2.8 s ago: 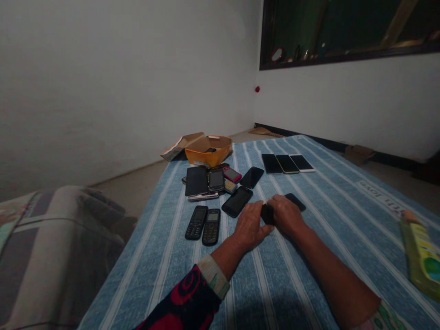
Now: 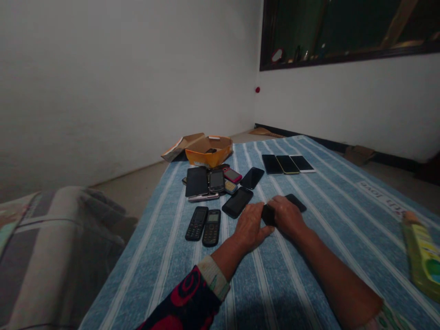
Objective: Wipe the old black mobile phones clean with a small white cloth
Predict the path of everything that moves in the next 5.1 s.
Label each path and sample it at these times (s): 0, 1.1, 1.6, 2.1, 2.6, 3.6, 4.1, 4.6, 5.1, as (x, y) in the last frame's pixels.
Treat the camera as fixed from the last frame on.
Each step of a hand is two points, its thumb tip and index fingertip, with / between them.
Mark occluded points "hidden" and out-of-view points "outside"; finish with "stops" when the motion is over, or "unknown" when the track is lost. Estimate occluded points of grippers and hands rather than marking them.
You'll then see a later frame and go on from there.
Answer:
right hand: (274, 208)/(269, 210) (273, 208)/(267, 210) (273, 208)/(268, 211) (275, 205)/(270, 208) (277, 205)/(270, 207) (283, 202)/(275, 203) (281, 202)/(273, 203) (285, 200)/(278, 202) (286, 200)/(278, 201)

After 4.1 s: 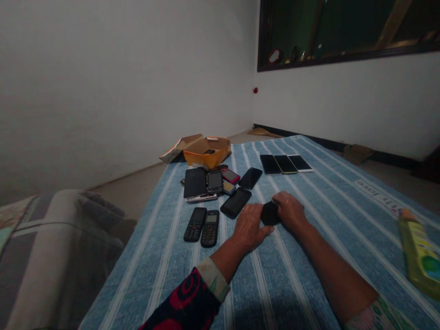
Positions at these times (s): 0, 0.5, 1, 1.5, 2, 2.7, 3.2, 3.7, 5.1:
small white cloth: (274, 202) (278, 197) (278, 198) (275, 201) (273, 202) (269, 202) (263, 200) (276, 193) (274, 197)
left hand: (272, 228)/(267, 213) (270, 228)/(268, 211) (270, 230)/(267, 210) (269, 230)/(266, 211) (270, 230)/(267, 211) (269, 227)/(267, 212) (263, 223)/(262, 210) stops
right hand: (279, 202)/(271, 203) (283, 200)/(276, 202) (284, 200)/(276, 201) (282, 202)/(274, 202) (285, 202)/(278, 202) (274, 204)/(267, 206) (268, 200)/(263, 204) (281, 195)/(273, 196) (280, 201)/(273, 202)

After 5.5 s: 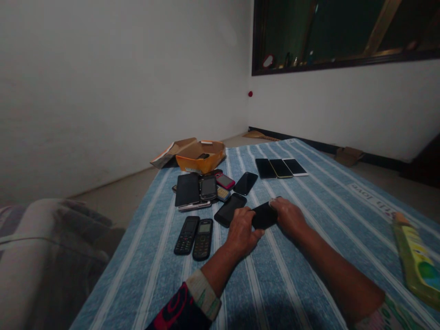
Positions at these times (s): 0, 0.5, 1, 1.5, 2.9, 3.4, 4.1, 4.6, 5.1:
small white cloth: (272, 203) (276, 210) (271, 203) (277, 210) (279, 209) (267, 216) (280, 207) (265, 216) (271, 206)
right hand: (277, 209)/(270, 208) (281, 218)/(273, 217) (277, 208)/(270, 209) (281, 218)/(274, 216) (283, 217)/(277, 216) (271, 226)/(265, 225) (283, 213)/(279, 214) (269, 226)/(264, 223) (276, 214)/(271, 214)

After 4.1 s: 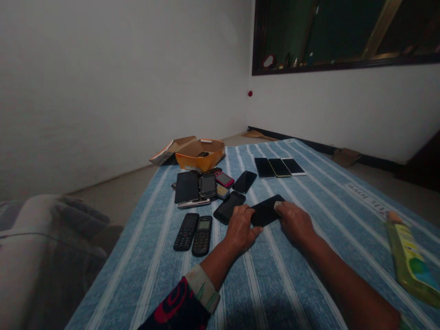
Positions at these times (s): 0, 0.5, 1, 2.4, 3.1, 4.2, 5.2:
small white cloth: (278, 205) (264, 214) (269, 204) (274, 204) (268, 203) (253, 220) (274, 208)
right hand: (281, 211)/(277, 212) (267, 224)/(262, 221) (274, 212)/(269, 212) (277, 210)/(273, 211) (272, 207)/(267, 209) (257, 229)/(245, 226) (279, 213)/(272, 216)

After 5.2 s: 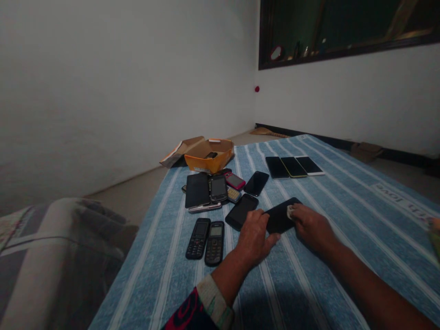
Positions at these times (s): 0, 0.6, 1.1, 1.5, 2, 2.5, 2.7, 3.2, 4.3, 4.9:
small white cloth: (290, 212) (269, 223) (269, 217) (271, 209) (269, 221) (271, 211) (269, 215) (273, 210) (273, 209) (271, 216)
right hand: (296, 217)/(288, 219) (277, 235)/(262, 231) (272, 225)/(262, 224) (277, 219)/(266, 216) (273, 233)/(261, 231) (275, 216)/(268, 216) (272, 223)/(262, 222) (276, 214)/(270, 215) (277, 215)/(271, 215) (276, 224)/(267, 226)

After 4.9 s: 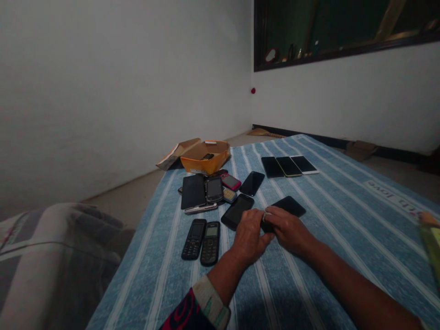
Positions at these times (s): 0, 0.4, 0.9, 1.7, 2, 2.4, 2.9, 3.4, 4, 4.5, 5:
small white cloth: (266, 215) (263, 221) (278, 206) (266, 219) (273, 213) (266, 222) (265, 225) (280, 210) (275, 214) (271, 217) (281, 213)
right hand: (271, 223)/(262, 226) (270, 228)/(256, 226) (283, 215)/(272, 212) (275, 228)/(264, 228) (280, 221)/(271, 221) (273, 230)/(264, 233) (275, 230)/(263, 231) (285, 218)/(278, 219) (281, 223)/(274, 223) (279, 225)/(272, 227) (286, 220)/(280, 221)

